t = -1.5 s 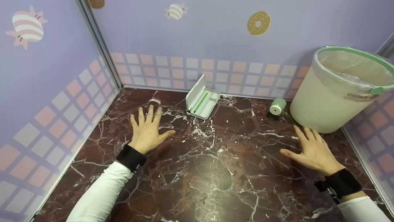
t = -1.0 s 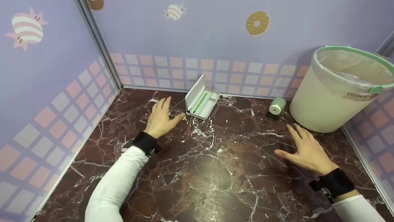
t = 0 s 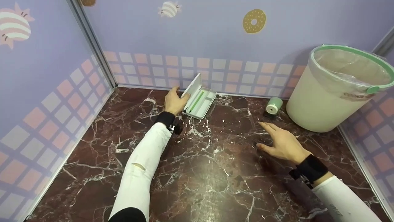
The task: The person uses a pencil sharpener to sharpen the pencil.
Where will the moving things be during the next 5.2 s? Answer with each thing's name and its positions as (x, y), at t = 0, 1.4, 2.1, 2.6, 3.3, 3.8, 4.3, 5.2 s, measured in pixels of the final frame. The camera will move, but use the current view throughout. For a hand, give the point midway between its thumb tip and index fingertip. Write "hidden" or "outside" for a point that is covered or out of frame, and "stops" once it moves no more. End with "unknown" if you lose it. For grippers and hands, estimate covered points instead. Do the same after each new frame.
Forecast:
white hinged pencil case: (198, 99) (202, 106) (206, 115) (211, 126) (215, 133) (216, 141) stops
green pencil: (196, 102) (196, 102) (196, 102) (196, 102) (196, 102) (196, 102) (206, 151) (211, 147)
left hand: (182, 88) (186, 96) (190, 106) (194, 117) (199, 123) (201, 129) stops
right hand: (256, 131) (240, 136) (237, 134) (235, 134) (234, 134) (231, 135) (229, 139) (228, 138)

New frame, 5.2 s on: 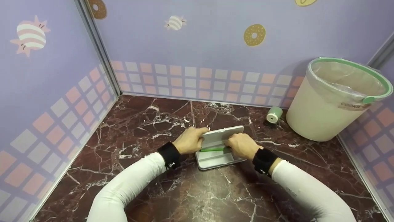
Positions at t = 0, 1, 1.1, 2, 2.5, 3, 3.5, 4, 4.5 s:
green pencil: (216, 149) (220, 140) (221, 138) (220, 138) (219, 139) (212, 137) (213, 138) (214, 147) (212, 151)
left hand: (204, 136) (203, 125) (202, 123) (215, 129) (216, 130) (213, 131) (212, 133) (211, 142) (210, 145)
right hand: (230, 145) (235, 140) (235, 139) (223, 140) (221, 141) (234, 136) (259, 123) (271, 119) (273, 116)

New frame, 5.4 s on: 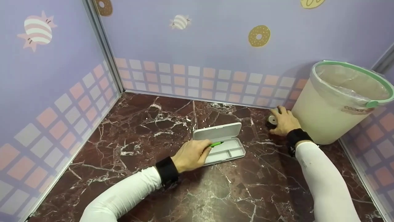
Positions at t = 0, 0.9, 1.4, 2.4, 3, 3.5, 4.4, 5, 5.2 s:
green pencil: (213, 145) (213, 147) (213, 148) (215, 151) (217, 153) (221, 155) (236, 155) (245, 155) (246, 154)
green hand-crank pencil sharpener: (272, 121) (272, 119) (270, 121) (269, 130) (267, 149) (265, 156) stops
left hand: (210, 146) (210, 147) (210, 148) (213, 150) (213, 153) (216, 157) (232, 154) (239, 152) (240, 152)
right hand: (268, 118) (269, 120) (265, 123) (262, 129) (260, 148) (257, 154) stops

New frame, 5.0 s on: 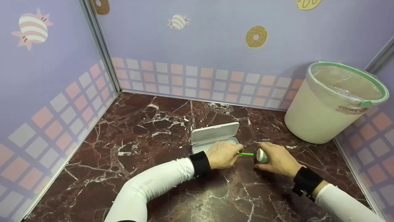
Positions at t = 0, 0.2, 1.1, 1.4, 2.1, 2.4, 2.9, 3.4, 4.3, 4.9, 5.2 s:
green pencil: (243, 154) (244, 153) (250, 152) (250, 152) (251, 152) (253, 153) (253, 153) (254, 153) (255, 154) (255, 153) (249, 152)
green hand-crank pencil sharpener: (262, 157) (262, 157) (262, 156) (262, 156) (261, 156) (261, 156) (261, 157) (261, 157) (261, 157) (269, 156) (272, 159)
left hand: (237, 152) (237, 151) (242, 150) (240, 151) (240, 152) (240, 152) (242, 152) (243, 152) (246, 154) (253, 152) (267, 154)
right hand: (255, 155) (254, 155) (255, 156) (254, 155) (255, 156) (255, 156) (255, 156) (255, 156) (254, 155) (264, 151) (275, 162)

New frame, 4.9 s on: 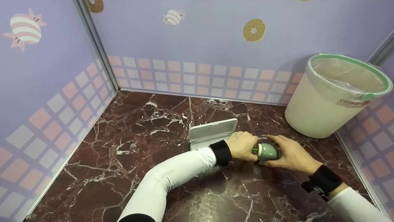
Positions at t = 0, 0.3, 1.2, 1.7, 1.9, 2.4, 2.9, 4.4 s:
green pencil: (254, 150) (247, 148) (228, 144) stops
left hand: (252, 149) (266, 150) (259, 155) stops
right hand: (263, 148) (274, 158) (278, 163) (279, 155) (277, 150) (278, 146) (273, 154) (282, 162)

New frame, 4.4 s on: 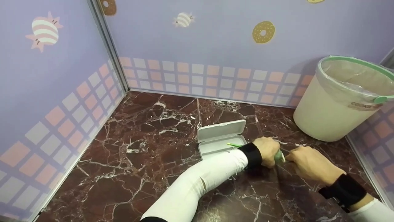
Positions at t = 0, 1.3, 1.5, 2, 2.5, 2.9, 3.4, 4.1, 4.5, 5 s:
right hand: (291, 164) (289, 150) (286, 148) (285, 154) (279, 163) (281, 166) (288, 165) (286, 151) (283, 146) (280, 148)

